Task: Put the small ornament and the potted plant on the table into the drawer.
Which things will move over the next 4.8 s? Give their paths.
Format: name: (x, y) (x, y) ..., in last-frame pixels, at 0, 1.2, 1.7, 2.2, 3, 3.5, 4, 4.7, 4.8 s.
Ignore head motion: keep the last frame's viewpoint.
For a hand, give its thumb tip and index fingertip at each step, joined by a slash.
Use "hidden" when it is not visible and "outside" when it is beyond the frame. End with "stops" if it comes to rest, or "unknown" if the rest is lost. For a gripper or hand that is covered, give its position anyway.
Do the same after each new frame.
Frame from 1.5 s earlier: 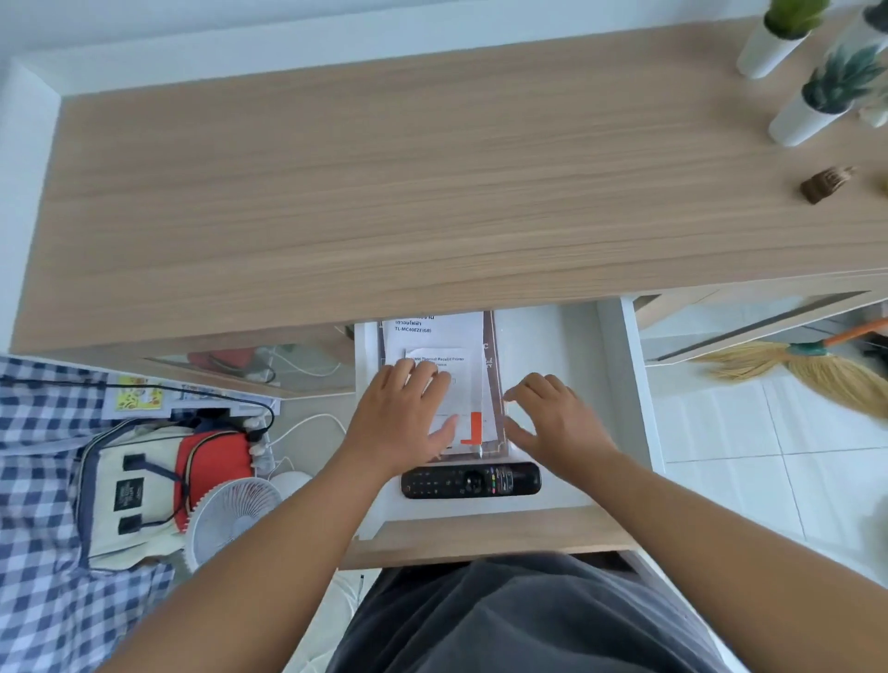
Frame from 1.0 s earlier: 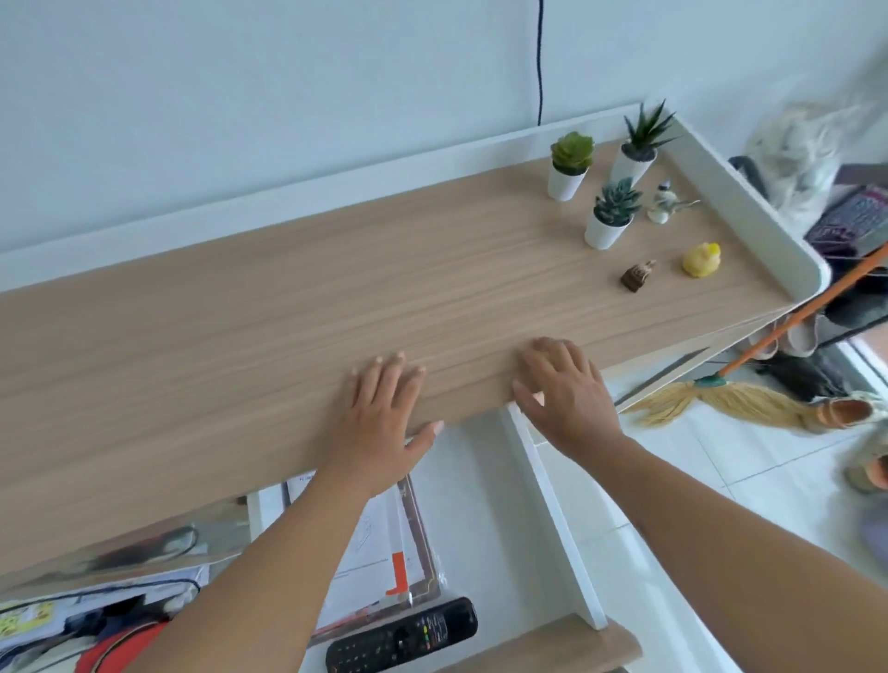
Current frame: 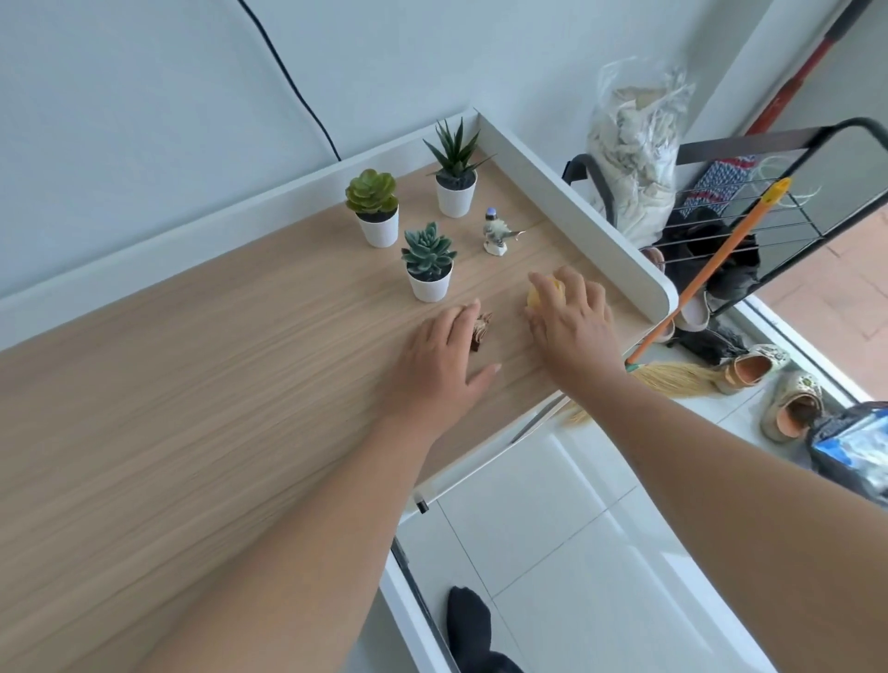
small brown figurine: (479, 332) (286, 663) (258, 598) stops
yellow duck figurine: (544, 294) (350, 636) (302, 585) (325, 570) stops
small bird figurine: (497, 233) (497, 233) (497, 233) (497, 233) (497, 233) (497, 233) (473, 290) (338, 606) (335, 634)
blue-green succulent in white pot: (429, 262) (429, 262) (429, 262) (429, 262) (429, 262) (429, 262) (399, 313) outside outside
left hand: (495, 364)/(470, 308) outside/(280, 639) (277, 617)/(253, 593) (271, 645)/(243, 608) (371, 438)/(351, 378) (456, 279)/(439, 210) (414, 331)/(401, 276) outside/(224, 658) outside
right hand: (534, 310)/(537, 275) (362, 639)/(353, 597) (316, 592)/(308, 564) (320, 612)/(318, 571) (467, 374)/(474, 332) (489, 250)/(472, 204) (477, 301)/(464, 280) (349, 630)/(324, 593) (345, 656)/(324, 618)

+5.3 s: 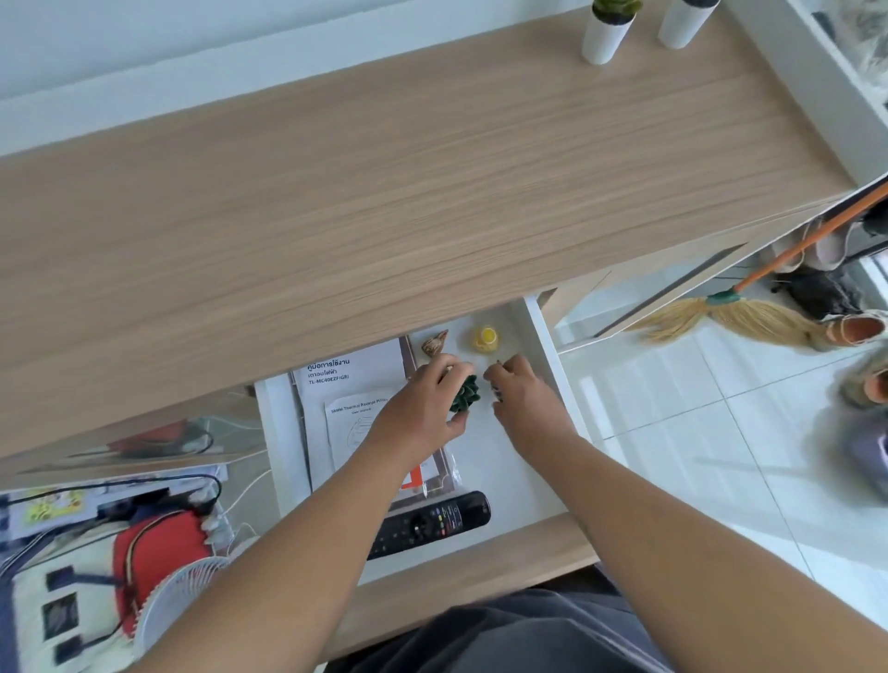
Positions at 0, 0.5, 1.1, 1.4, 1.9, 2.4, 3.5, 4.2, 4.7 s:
small bird figurine: (495, 389) (514, 391) stops
light green succulent in white pot: (609, 28) (609, 28) (609, 28) (609, 28) (606, 34) (572, 97) (477, 453) (490, 494) (512, 495)
spiky dark plant in white pot: (687, 19) (687, 19) (687, 19) (687, 19) (691, 12) (656, 80) (540, 456) (536, 450) (543, 443)
left hand: (464, 413)/(470, 374) (481, 384)/(462, 332) (537, 209)/(522, 161) (622, 55)/outside (615, 36)/outside (582, 111)/(595, 65) (485, 481)/(483, 425) (493, 526)/(496, 475) (510, 523)/(516, 482)
right hand: (509, 405)/(494, 380) (512, 412)/(502, 376) (667, 166)/(674, 145) (706, 40)/outside outside (668, 72)/(691, 44) (557, 483)/(549, 453) (562, 475)/(547, 450) (565, 475)/(552, 445)

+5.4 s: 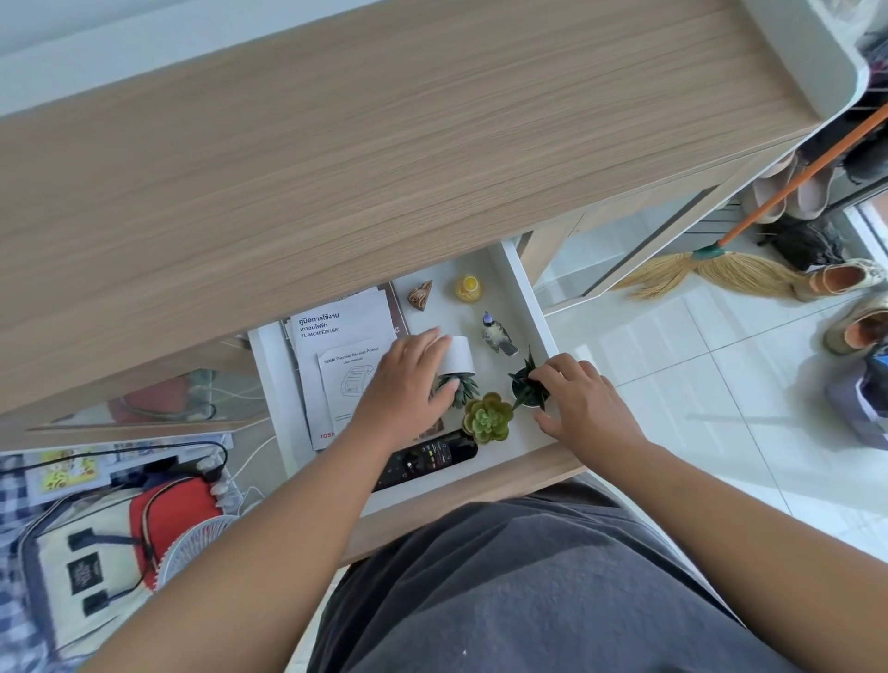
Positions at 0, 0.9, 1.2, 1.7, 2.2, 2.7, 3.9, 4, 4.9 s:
blue-green succulent in white pot: (457, 369) (462, 353) (462, 352) (458, 348) (459, 351) (440, 324) (438, 307) stops
light green succulent in white pot: (487, 418) (487, 418) (487, 418) (487, 418) (487, 418) (487, 418) (458, 389) (448, 380) (436, 364)
spiky dark plant in white pot: (529, 386) (524, 383) (523, 382) (523, 385) (523, 387) (513, 375) (505, 363) stops
white drawer with wooden front: (419, 386) (419, 386) (419, 386) (419, 386) (419, 386) (419, 386) (419, 386) (419, 386) (443, 379)
left hand: (456, 380)/(445, 334) (484, 371)/(439, 352) (464, 365)/(444, 353) (439, 364)/(435, 369) (443, 364)/(438, 367) (418, 336)/(427, 341) (458, 410)/(448, 374) (451, 400)/(436, 365) (399, 512)/(338, 449)
right hand: (539, 414)/(534, 379) (525, 410)/(525, 377) (522, 408)/(525, 376) (521, 410)/(524, 378) (521, 411)/(524, 379) (514, 400)/(514, 370) (525, 423)/(529, 368) (523, 422)/(528, 368) (496, 472)/(476, 397)

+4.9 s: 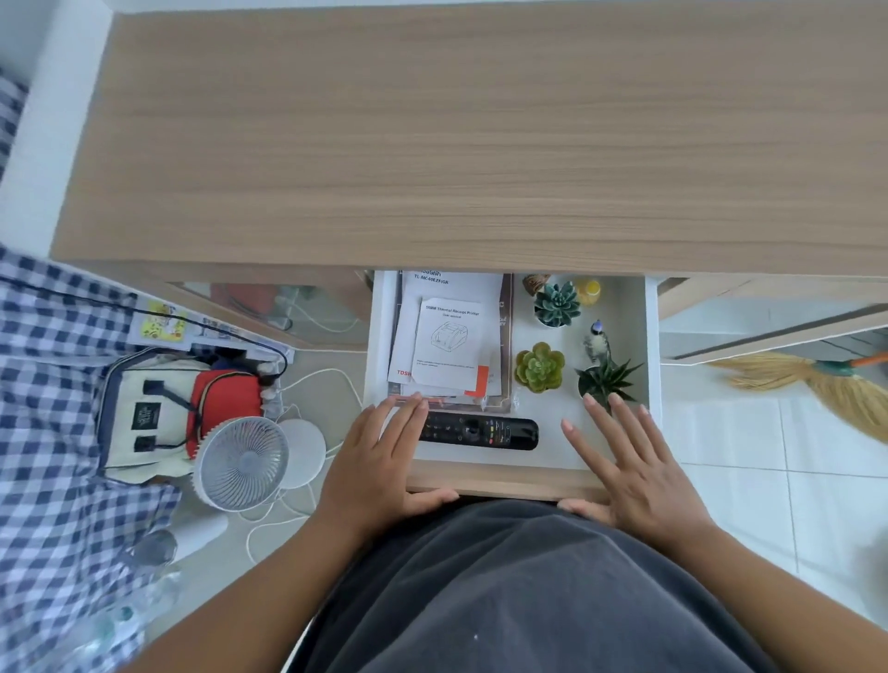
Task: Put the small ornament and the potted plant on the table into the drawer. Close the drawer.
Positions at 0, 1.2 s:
white drawer with wooden front: (513, 382) (512, 285)
left hand: (454, 489)/(417, 407) (470, 275)/(426, 209)
right hand: (561, 495)/(567, 415) (551, 272)/(589, 205)

